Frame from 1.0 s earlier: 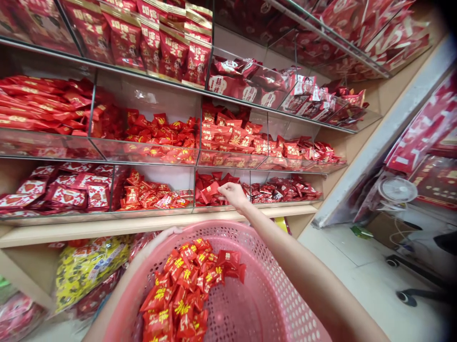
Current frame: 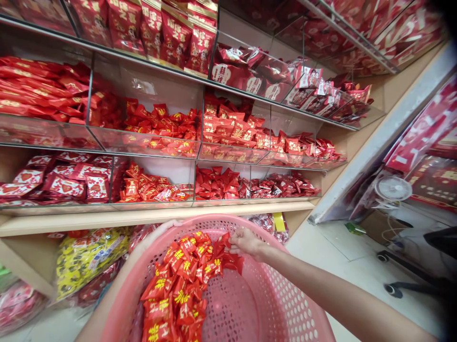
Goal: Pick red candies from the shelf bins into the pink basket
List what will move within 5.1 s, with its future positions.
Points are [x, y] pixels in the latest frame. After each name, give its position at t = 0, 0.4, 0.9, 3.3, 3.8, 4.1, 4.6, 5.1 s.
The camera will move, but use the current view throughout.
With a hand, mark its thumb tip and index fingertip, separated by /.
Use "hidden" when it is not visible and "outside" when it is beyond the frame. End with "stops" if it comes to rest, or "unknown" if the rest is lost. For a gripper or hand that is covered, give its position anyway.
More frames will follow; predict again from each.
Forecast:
dark red wrapped candies: hidden hidden hidden [246, 281] [242, 277] [252, 288] [251, 281] [251, 289]
left hand: [179, 227]/[188, 225] [176, 239]/[183, 226] [177, 228]/[184, 227] unknown

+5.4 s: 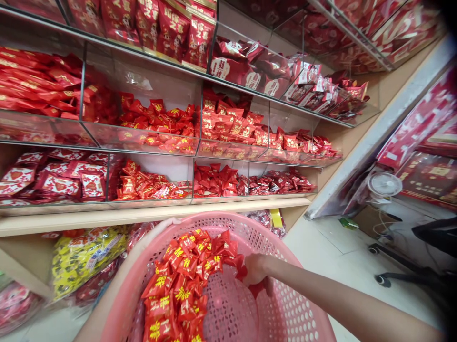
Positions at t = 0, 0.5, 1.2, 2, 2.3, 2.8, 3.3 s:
pink plastic basket: [217, 290] [216, 287] [206, 277] [204, 278] [211, 278] [219, 288] [217, 289]
small red wrapped candy: hidden hidden hidden [208, 192] [214, 185] [237, 234] [240, 256]
right hand: [252, 288]/[258, 296] [242, 271]/[252, 268] [208, 191]/[215, 186] [212, 199]/[209, 195] [218, 193]/[214, 181] [243, 240]/[236, 219] [249, 260]/[240, 243]

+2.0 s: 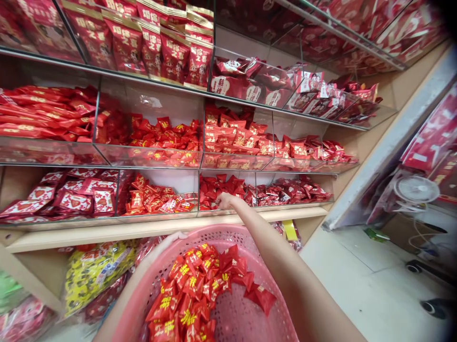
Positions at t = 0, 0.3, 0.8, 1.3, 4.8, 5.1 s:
pink plastic basket: [211, 300] [219, 301] [227, 313] [226, 315] hidden [223, 305]
small red wrapped candy: [215, 203] [220, 197] [246, 251] [251, 276] hidden hidden
right hand: [219, 211]/[216, 207] [224, 205]/[221, 192] [252, 258]/[244, 233] [260, 280]/[250, 260] [259, 276]/[252, 259] [248, 257]/[249, 247]

